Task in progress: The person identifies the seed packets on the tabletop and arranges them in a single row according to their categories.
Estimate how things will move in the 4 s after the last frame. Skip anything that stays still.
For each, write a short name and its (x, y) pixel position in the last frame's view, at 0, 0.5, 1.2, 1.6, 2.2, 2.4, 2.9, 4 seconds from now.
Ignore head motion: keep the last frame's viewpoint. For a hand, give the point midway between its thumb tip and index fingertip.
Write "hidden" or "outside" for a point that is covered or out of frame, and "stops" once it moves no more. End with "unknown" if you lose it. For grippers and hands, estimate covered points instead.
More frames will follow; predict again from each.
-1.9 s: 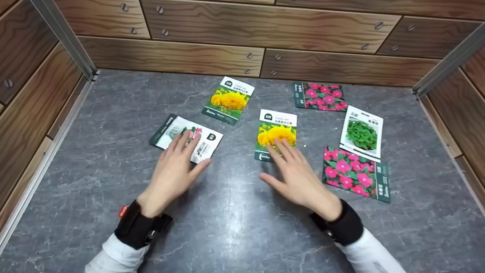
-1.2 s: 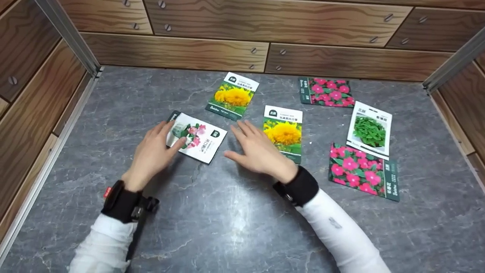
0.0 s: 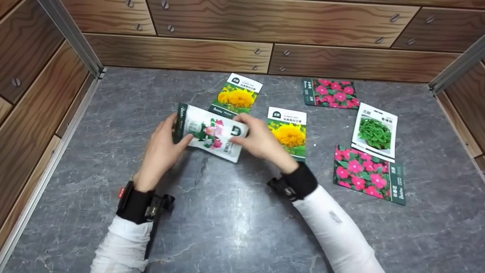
white lotus seed packet: (210, 133) (235, 150) (239, 149) (235, 132) (226, 126) (226, 126) (212, 126) (160, 136)
left hand: (192, 128) (226, 136) (234, 147) (222, 136) (215, 130) (214, 130) (198, 125) (158, 137)
right hand: (238, 136) (261, 145) (262, 133) (279, 106) (256, 131) (256, 131) (244, 132) (188, 141)

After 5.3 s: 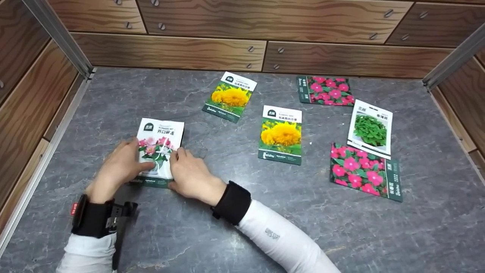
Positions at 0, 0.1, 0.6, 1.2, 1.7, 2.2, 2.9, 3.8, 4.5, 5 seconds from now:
yellow sunflower seed packet: (230, 96) (230, 96) (230, 96) (230, 96) (230, 96) (230, 96) (230, 96) (230, 103) (226, 130) (225, 131)
right hand: (181, 171) (181, 171) (181, 177) (178, 177) (178, 176) (190, 172) (229, 152) (239, 142) (242, 172) (241, 174)

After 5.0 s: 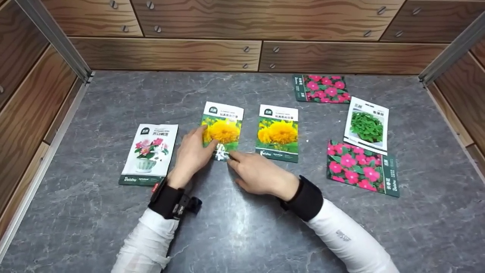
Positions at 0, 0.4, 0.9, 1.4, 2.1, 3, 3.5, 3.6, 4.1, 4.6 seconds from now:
yellow sunflower seed packet: (221, 130) (218, 125) (225, 111) (232, 116) (225, 119) (220, 155) (221, 162) (221, 162) (219, 160) (209, 158)
left hand: (219, 136) (210, 126) (212, 118) (216, 123) (208, 125) (214, 163) (218, 171) (221, 174) (222, 178) (211, 174)
right hand: (239, 173) (238, 172) (259, 120) (265, 118) (257, 124) (246, 156) (242, 169) (242, 174) (239, 177) (229, 175)

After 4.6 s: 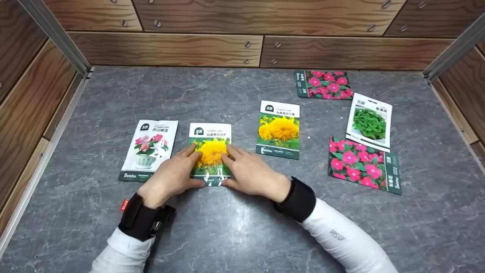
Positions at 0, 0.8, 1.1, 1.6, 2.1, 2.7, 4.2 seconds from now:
yellow sunflower seed packet: (209, 154) (200, 151) stops
left hand: (211, 171) (202, 167) (202, 167) (201, 168) (203, 165) (224, 152) (269, 143)

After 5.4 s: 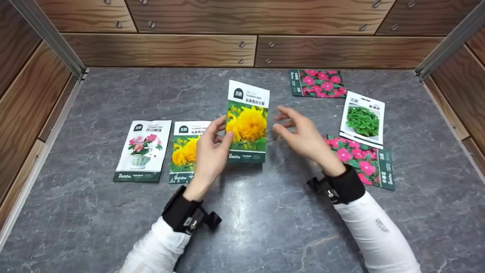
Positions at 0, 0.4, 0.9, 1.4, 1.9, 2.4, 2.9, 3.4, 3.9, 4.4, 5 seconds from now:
yellow sunflower seed packet: (247, 122) (251, 122) (248, 125) (249, 129) (247, 138) (247, 149) (246, 152) (243, 152) stops
left hand: (239, 128) (238, 129) (233, 129) (235, 136) (237, 146) (240, 155) (244, 160) (246, 167) stops
right hand: (281, 123) (280, 122) (278, 124) (278, 123) (274, 133) (268, 147) (264, 156) (262, 162) (259, 161) unknown

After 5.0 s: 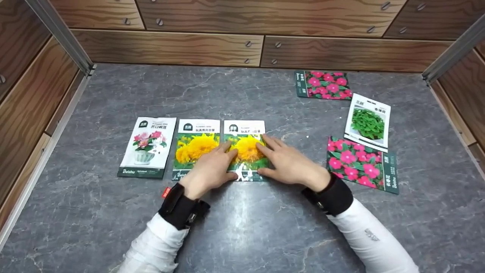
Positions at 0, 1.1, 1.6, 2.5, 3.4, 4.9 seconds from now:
pink periwinkle seed packet: (362, 165) (362, 165) (352, 161) (322, 159) (329, 129) (300, 141)
left hand: (246, 167) (260, 148) (282, 153) (309, 169) (294, 133) (281, 121)
right hand: (263, 161) (343, 160) (355, 168) (345, 156) (371, 125) (329, 143)

